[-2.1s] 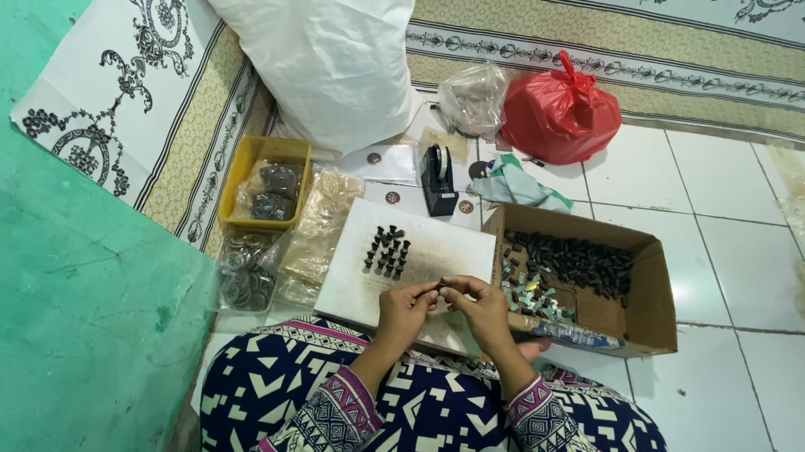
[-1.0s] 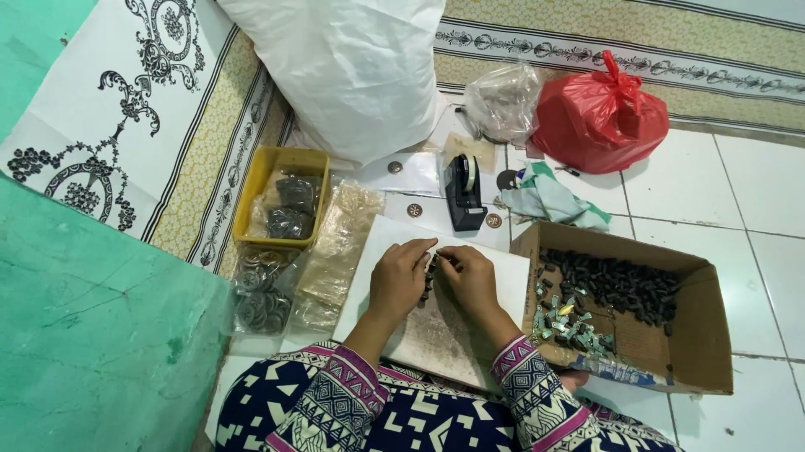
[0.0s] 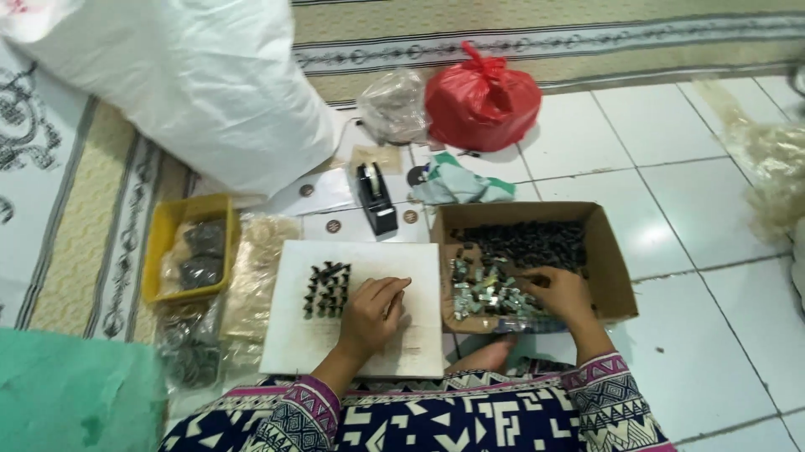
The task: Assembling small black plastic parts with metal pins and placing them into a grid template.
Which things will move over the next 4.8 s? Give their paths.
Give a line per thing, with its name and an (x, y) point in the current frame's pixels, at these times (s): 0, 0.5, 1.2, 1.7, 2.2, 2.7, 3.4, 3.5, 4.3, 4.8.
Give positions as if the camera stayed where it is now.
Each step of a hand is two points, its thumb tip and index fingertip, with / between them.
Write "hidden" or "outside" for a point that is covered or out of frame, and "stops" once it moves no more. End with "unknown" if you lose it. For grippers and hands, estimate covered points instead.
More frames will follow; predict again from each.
small black plastic part: hidden hidden (501, 260) (429, 292) (380, 343) (390, 331) (395, 342) (396, 345) (364, 304) (351, 308)
left hand: (399, 290)/(410, 282) (505, 284)/(507, 276) (501, 287)/(501, 271) (442, 307)/(433, 296) (379, 361)/(384, 344) (388, 347)/(388, 333) (390, 353)/(392, 346) (390, 356)/(393, 350) (334, 326)/(337, 305) (337, 325)/(342, 301)
right hand: (530, 289)/(528, 277) (520, 281)/(517, 270) (508, 264)/(511, 256) (441, 299)/(444, 289) (390, 345)/(390, 349) (400, 336)/(398, 332) (398, 347)/(400, 346) (401, 350)/(402, 348) (360, 315)/(362, 305) (348, 318)/(352, 307)

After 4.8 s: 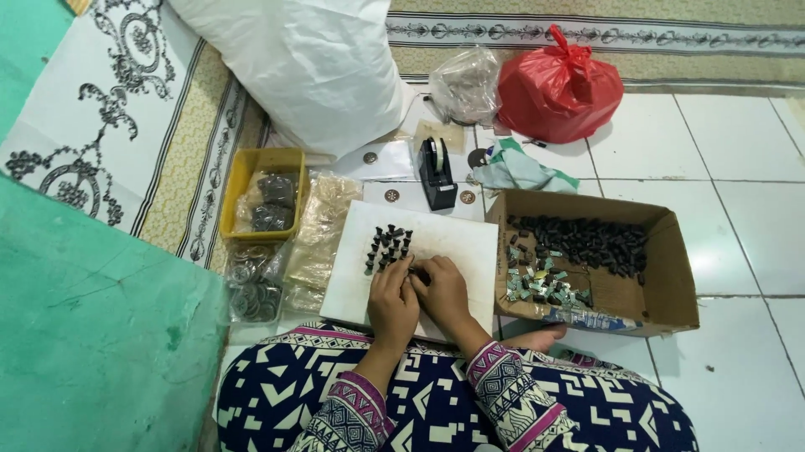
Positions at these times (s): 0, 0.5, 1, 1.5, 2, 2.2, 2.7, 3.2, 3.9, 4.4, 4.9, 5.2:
small black plastic part: (413, 269) (432, 271) (419, 274) stops
small black plastic part: hidden hidden hidden hidden (553, 253) (559, 246) (490, 283) (459, 309) (456, 312) (456, 313) (440, 273) (433, 259)
left hand: (404, 278)/(413, 257) (430, 284)/(438, 263) (516, 272)/(533, 256) (549, 277)/(542, 264) (564, 263)/(561, 251) (566, 253)/(563, 244) (503, 295)/(496, 283) (456, 322)/(457, 309) (451, 318)/(452, 309) (451, 321)/(452, 311) (435, 283)/(438, 273) (417, 259)/(429, 247)
right hand: (411, 276)/(415, 267) (433, 280)/(436, 266) (576, 269)/(578, 261) (554, 262)/(557, 263) (563, 252)/(565, 250) (569, 248)/(568, 246) (504, 285)/(500, 282) (471, 313)/(469, 313) (466, 317)/(466, 317) (464, 315)/(464, 316) (446, 283)/(448, 272) (436, 262)/(439, 254)

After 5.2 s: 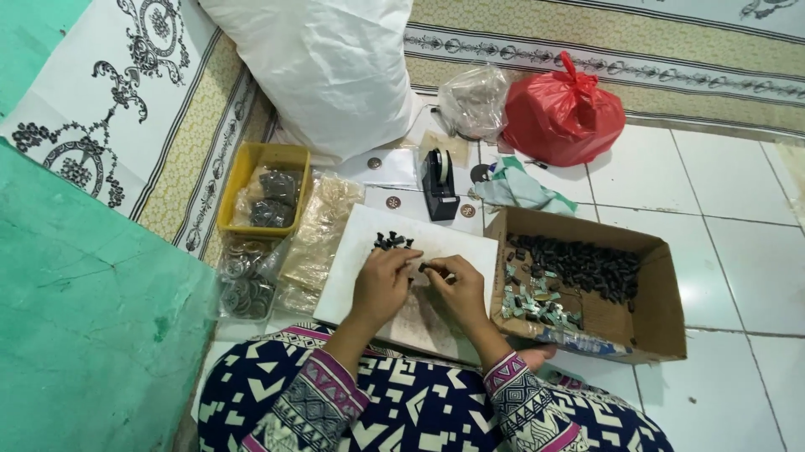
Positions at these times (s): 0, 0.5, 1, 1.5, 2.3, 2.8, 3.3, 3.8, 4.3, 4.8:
small black plastic part: (424, 267) (416, 268) (445, 274) (418, 271) stops
small black plastic part: hidden hidden hidden hidden hidden hidden hidden (576, 293) (538, 285) (471, 317)
left hand: (408, 266)/(421, 255) (403, 274)/(420, 258) (435, 278)/(450, 264) (545, 293)/(555, 285) (560, 312)/(559, 275) (556, 321)/(550, 292) (569, 307)/(567, 289) (575, 306)/(570, 289) (547, 297)/(544, 282) (471, 327)/(473, 315)
right hand: (427, 271)/(430, 263) (421, 279)/(421, 270) (450, 284)/(448, 273) (598, 298)/(598, 291) (575, 283)/(577, 260) (557, 303)/(560, 295) (582, 303)/(587, 282) (586, 298)/(591, 275) (538, 287)/(544, 275) (479, 320)/(477, 315)

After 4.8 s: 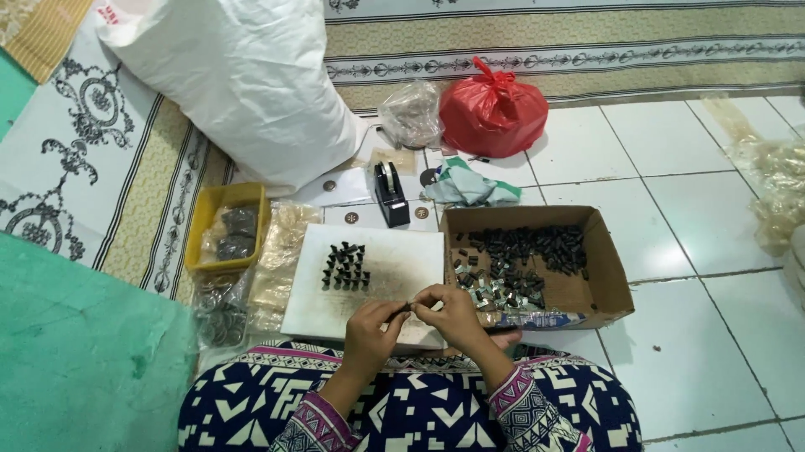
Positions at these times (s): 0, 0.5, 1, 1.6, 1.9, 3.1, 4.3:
small black plastic part: (406, 308) (394, 309) (397, 311) (393, 296) (388, 283) (376, 267) (387, 270)
left hand: (405, 317)/(405, 305) (387, 314)/(387, 304) (385, 316)/(386, 307) (377, 304)/(377, 293) (368, 290)/(368, 278) (346, 255)/(354, 254) (355, 261)/(360, 256)
right hand: (417, 310)/(416, 305) (412, 302)/(412, 297) (396, 311)/(395, 309) (396, 296)/(393, 286) (380, 291)/(382, 280) (369, 267)/(370, 261) (382, 273)/(378, 263)

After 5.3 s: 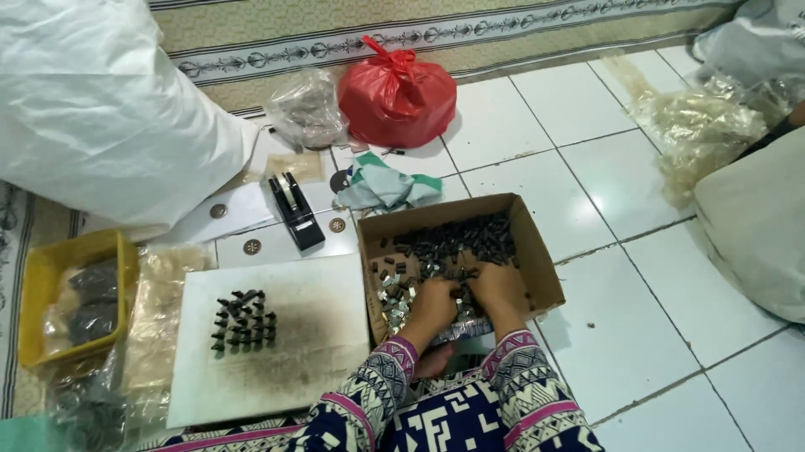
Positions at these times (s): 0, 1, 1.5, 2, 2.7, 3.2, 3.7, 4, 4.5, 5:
small black plastic part: hidden (413, 294) (305, 381) (304, 378) (303, 364) (299, 376) (303, 374) (290, 355) (266, 334) (263, 312)
left hand: (450, 294)/(458, 288) (408, 314)/(414, 292) (286, 411)/(284, 403) (280, 410)/(279, 396) (283, 395)/(277, 378) (283, 399)/(280, 385) (285, 399)/(286, 386) (271, 382)/(271, 366) (235, 362)/(228, 343) (226, 332)/(221, 316)
right hand: (473, 279)/(479, 275) (420, 312)/(415, 297) (306, 396)/(303, 391) (304, 393)/(302, 389) (294, 378)/(295, 371) (285, 391)/(288, 389) (301, 389)/(297, 385) (278, 376)/(276, 365) (255, 352)/(254, 339) (250, 321)/(257, 316)

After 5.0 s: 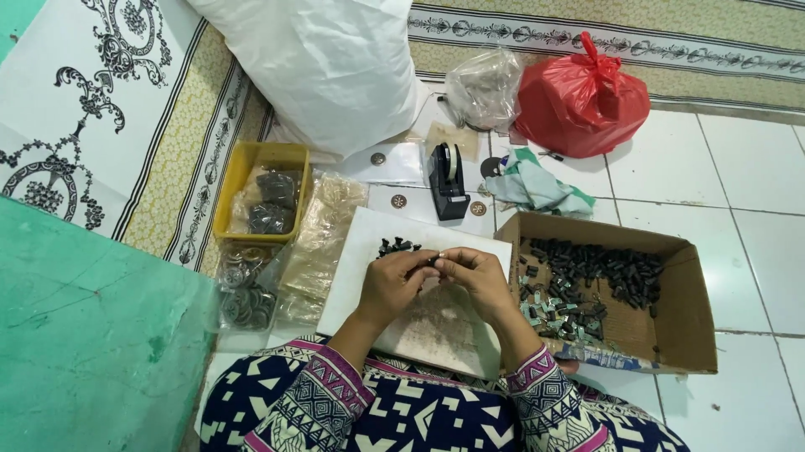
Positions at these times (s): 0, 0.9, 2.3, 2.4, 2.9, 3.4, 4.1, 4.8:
small black plastic part: hidden hidden hidden hidden (581, 282) (503, 301) (450, 319) (459, 331)
left hand: (434, 265)/(436, 251) (430, 262)/(433, 249) (561, 316)/(564, 305) (563, 313)/(566, 306) (588, 293)/(584, 280) (507, 311)/(506, 301) (448, 328)/(446, 315) (457, 340)/(456, 326)
right hand: (436, 264)/(437, 262) (431, 267)/(430, 257) (596, 305)/(593, 309) (598, 306)/(594, 307) (581, 285)/(587, 272) (510, 306)/(510, 298) (459, 319)/(459, 315) (465, 333)/(464, 328)

